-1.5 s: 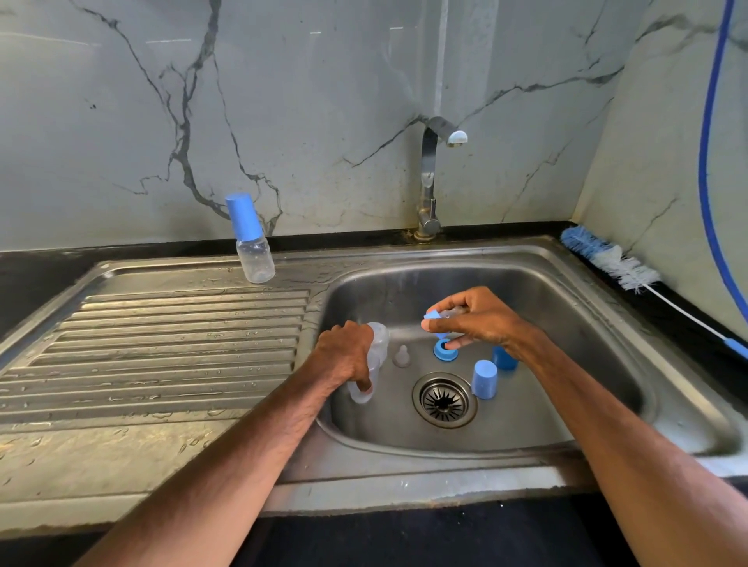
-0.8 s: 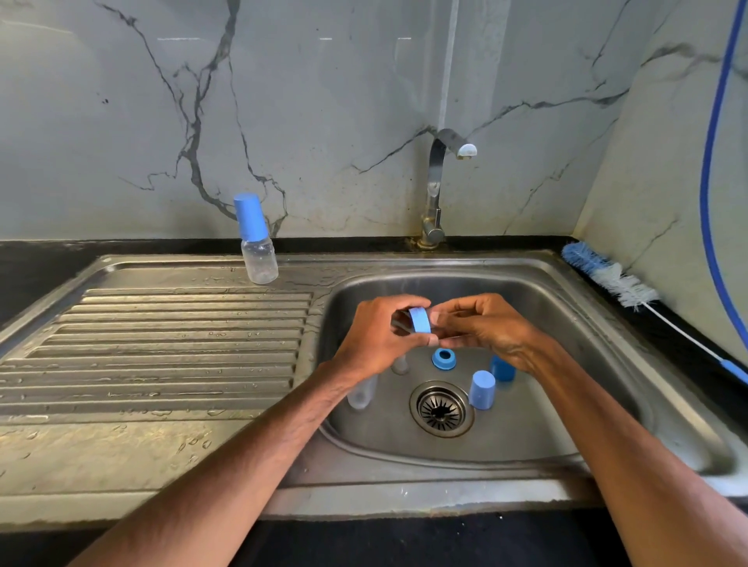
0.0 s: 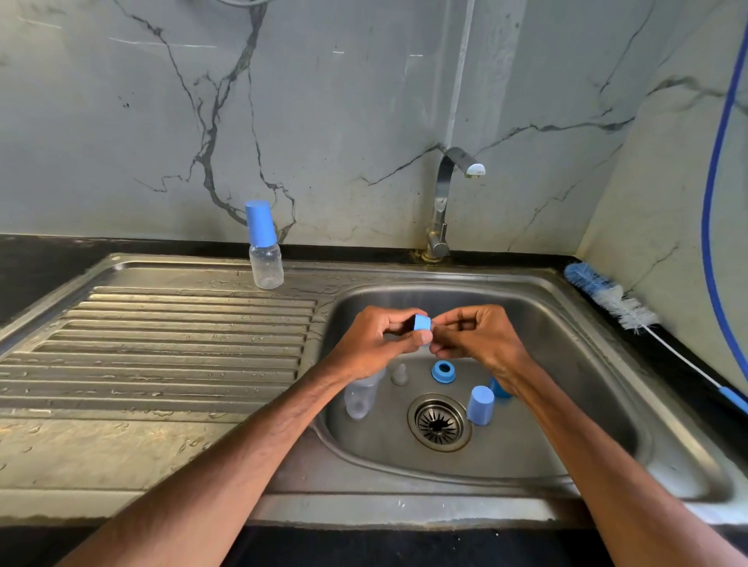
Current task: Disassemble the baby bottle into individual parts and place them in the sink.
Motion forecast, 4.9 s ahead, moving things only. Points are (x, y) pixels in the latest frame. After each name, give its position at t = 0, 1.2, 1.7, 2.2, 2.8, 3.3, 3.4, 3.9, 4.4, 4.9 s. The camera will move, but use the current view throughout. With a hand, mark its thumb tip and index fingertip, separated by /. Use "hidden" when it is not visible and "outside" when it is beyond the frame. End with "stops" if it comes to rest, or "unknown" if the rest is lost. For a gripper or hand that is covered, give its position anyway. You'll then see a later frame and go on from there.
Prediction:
light blue screw ring: (422, 324) (426, 322) (420, 320) (455, 327) (436, 364) (401, 391) (399, 394) (444, 370) (451, 366) (442, 376)
clear silicone nipple: hidden (417, 321) (413, 322) (416, 321) (410, 352) (393, 411) stops
left hand: (429, 336)/(433, 330) (434, 333)/(426, 308) (438, 334)/(426, 308) (420, 333)/(412, 314) (417, 377)/(412, 335) (392, 376)/(407, 334) (393, 370)/(408, 333) (430, 386)/(436, 337) (469, 383)/(466, 352) (458, 396)/(445, 363)
right hand: (430, 332)/(431, 326) (434, 333)/(431, 323) (428, 321)/(419, 325) (457, 315)/(440, 325) (413, 367)/(422, 368) (393, 413)/(401, 402) (391, 415)/(398, 402) (432, 379)/(428, 378) (445, 364)/(435, 368) (468, 410)/(473, 389)

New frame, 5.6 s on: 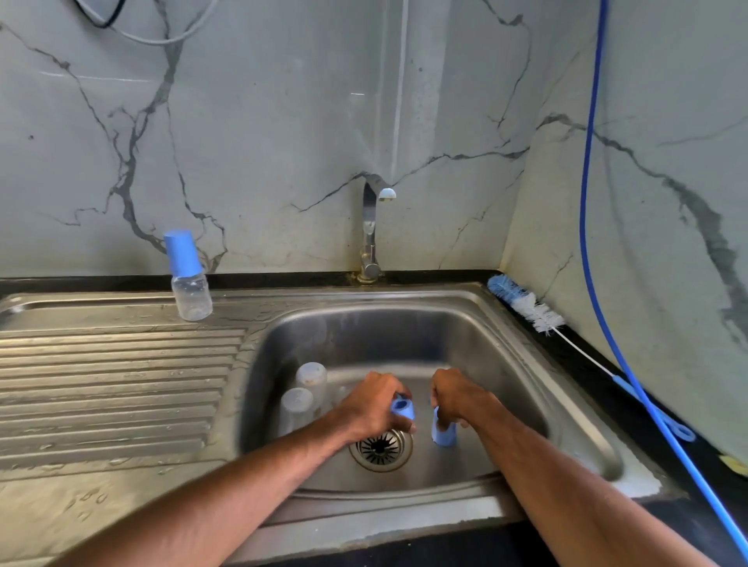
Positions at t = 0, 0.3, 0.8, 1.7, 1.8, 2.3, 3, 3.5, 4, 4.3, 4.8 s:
clear baby bottle body: (192, 297) (192, 297) (192, 297) (192, 297) (192, 297) (192, 297) (223, 313) (370, 353) (360, 355) (356, 371) (351, 351)
light blue bottle cap: (181, 251) (181, 251) (181, 251) (181, 251) (181, 251) (181, 251) (205, 257) (344, 298) (326, 315) (358, 311) (389, 330)
light blue screw ring: (402, 409) (424, 427) (432, 434) (426, 433) stops
light blue screw ring: (187, 271) (187, 271) (187, 271) (187, 271) (187, 271) (187, 271) (214, 280) (357, 320) (345, 336) (359, 334) (371, 339)
left hand: (421, 431)/(408, 401) (425, 445)/(417, 418) (433, 447)/(421, 407) (354, 362)/(355, 354) (320, 341)/(328, 333) (130, 258)/(136, 262) (194, 273)/(184, 261) (345, 311)/(348, 300) (349, 311)/(336, 324) (362, 341)/(354, 324) (375, 349)/(360, 338)
right hand: (439, 430)/(440, 398) (446, 432)/(448, 399) (440, 427)/(449, 390) (363, 378)/(361, 368) (343, 362)/(337, 357) (183, 293)/(225, 255) (192, 297)/(214, 268) (357, 362)/(355, 340) (338, 380)/(359, 342) (344, 377)/(352, 361) (376, 331)/(373, 326)

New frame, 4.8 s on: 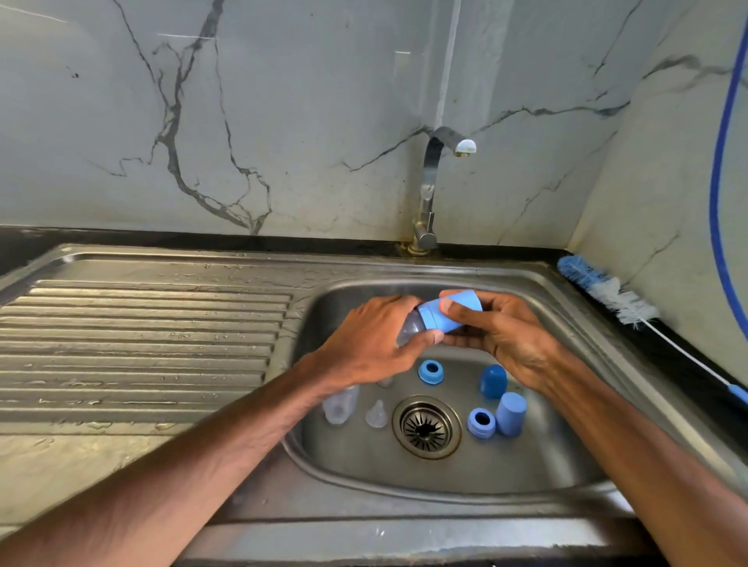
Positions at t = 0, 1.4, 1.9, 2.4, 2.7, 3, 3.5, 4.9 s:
clear baby bottle body: (407, 327) (383, 347) (387, 352) (390, 361) (401, 361) (410, 325) (409, 322) (408, 317)
light blue bottle cap: (459, 307) (521, 443) (530, 453) stops
light blue screw ring: (431, 316) (406, 310) (408, 313) (416, 327) (415, 323) (438, 294) (453, 332) (450, 322)
clear silicone nipple: hidden (415, 296) (418, 300) (426, 315) (421, 306) (451, 278) hidden hidden
left hand: (440, 328)/(421, 314) (415, 326)/(404, 306) (419, 330)/(407, 309) (428, 347)/(415, 319) (425, 338)/(417, 313) (435, 331)/(427, 296) (419, 345)/(412, 300) (415, 314)/(400, 289)
right hand: (444, 307)/(436, 301) (519, 449)/(533, 422) (524, 460)/(547, 435) (473, 388)/(496, 384) (405, 373)/(407, 339) (423, 337)/(419, 312) (450, 329)/(440, 318) (446, 326)/(444, 303)

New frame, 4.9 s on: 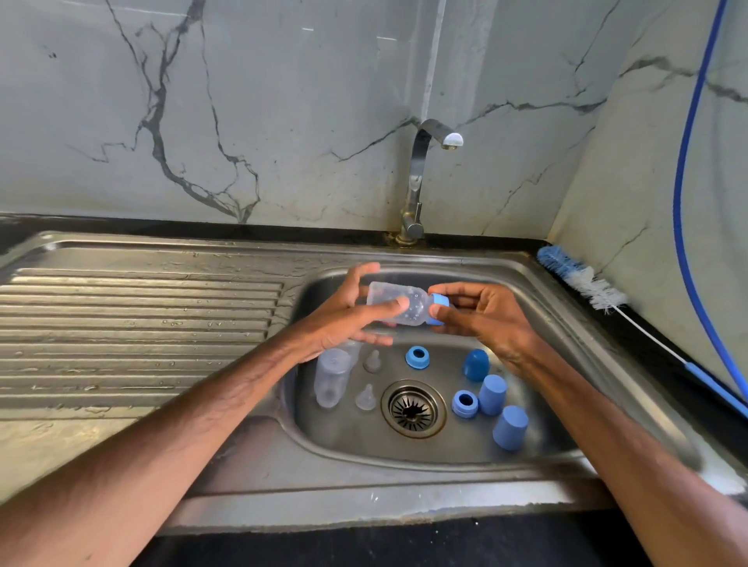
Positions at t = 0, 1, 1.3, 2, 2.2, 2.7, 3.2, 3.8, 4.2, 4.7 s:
clear baby bottle body: (397, 304) (348, 367) (344, 401) (340, 413) stops
light blue screw ring: (437, 309) (412, 330) (407, 341) (408, 353) (408, 353) (408, 354) (406, 356) (408, 359) (404, 336) (399, 306)
clear silicone nipple: hidden hidden hidden hidden hidden hidden hidden (422, 353) (419, 334) (416, 308)
left hand: (404, 301)/(389, 277) (366, 371)/(349, 340) (351, 408)/(361, 369) (337, 430)/(362, 386) (335, 432)/(360, 390) (332, 435)/(361, 392) (345, 439)/(377, 372) (380, 404)/(383, 363) (422, 356)/(406, 318) (411, 319)/(410, 297)
right hand: (433, 313)/(431, 291) (410, 344)/(403, 319) (403, 353)/(396, 331) (404, 358)/(395, 340) (404, 360)/(395, 341) (404, 362)/(396, 344) (406, 367)/(396, 347) (393, 372)/(389, 353) (399, 325)/(398, 329) (423, 315)/(416, 302)

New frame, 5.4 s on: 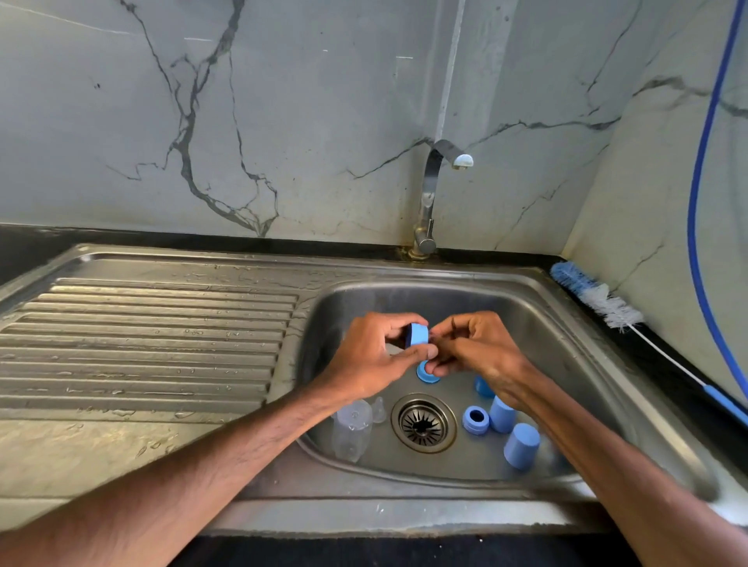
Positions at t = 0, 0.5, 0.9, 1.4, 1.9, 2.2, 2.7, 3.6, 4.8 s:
light blue screw ring: (416, 336) (410, 337) (416, 331) (412, 341) (402, 342) (396, 332) (396, 334) (393, 330) (443, 394)
clear silicone nipple: (411, 332) (400, 337) (404, 331) (423, 342) (423, 342) (437, 341) (429, 363) (392, 442) (386, 441)
left hand: (435, 347)/(429, 336) (430, 353)/(423, 318) (438, 347)/(423, 316) (432, 355)/(426, 311) (428, 353)/(399, 344) (414, 354)/(404, 316) (412, 354)/(395, 315) (405, 347)/(392, 311) (427, 400)/(425, 350)
right hand: (425, 340)/(426, 344) (419, 343)/(412, 338) (427, 352)/(403, 344) (422, 350)/(403, 352) (425, 341)/(425, 332) (436, 341)/(433, 334) (425, 356)/(415, 352) (394, 439)/(396, 427) (445, 403)/(449, 390)

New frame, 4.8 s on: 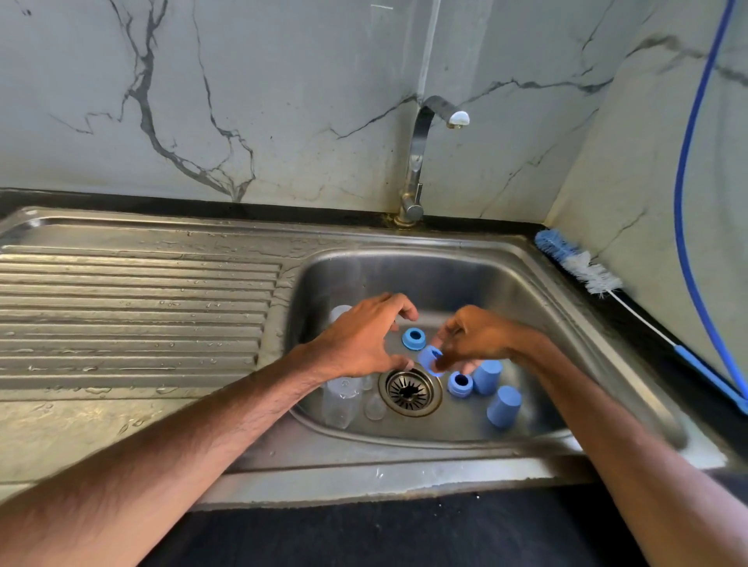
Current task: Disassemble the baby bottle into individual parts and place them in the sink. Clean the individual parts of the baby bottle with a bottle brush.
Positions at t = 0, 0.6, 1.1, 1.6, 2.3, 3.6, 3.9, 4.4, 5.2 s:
light blue screw ring: (431, 360) (471, 410) stops
blue and white bottle brush: (597, 279) (597, 279) (597, 279) (597, 279) (597, 279) (598, 281) (558, 277) (465, 299) (477, 295)
left hand: (418, 366)/(416, 318) (406, 353)/(410, 330) (406, 353)/(411, 335) (407, 351)/(411, 334) (381, 305)/(387, 294) (369, 299)/(377, 288) (366, 298)/(372, 287) (351, 301)/(350, 284) (373, 330)/(353, 298)
right hand: (434, 369)/(437, 356) (462, 411)/(482, 399) (463, 412)/(478, 396) (458, 401)/(476, 392) (452, 311)/(452, 315) (569, 278)/(585, 267) (530, 277)/(537, 257) (440, 304)/(444, 284) (450, 300)/(459, 274)

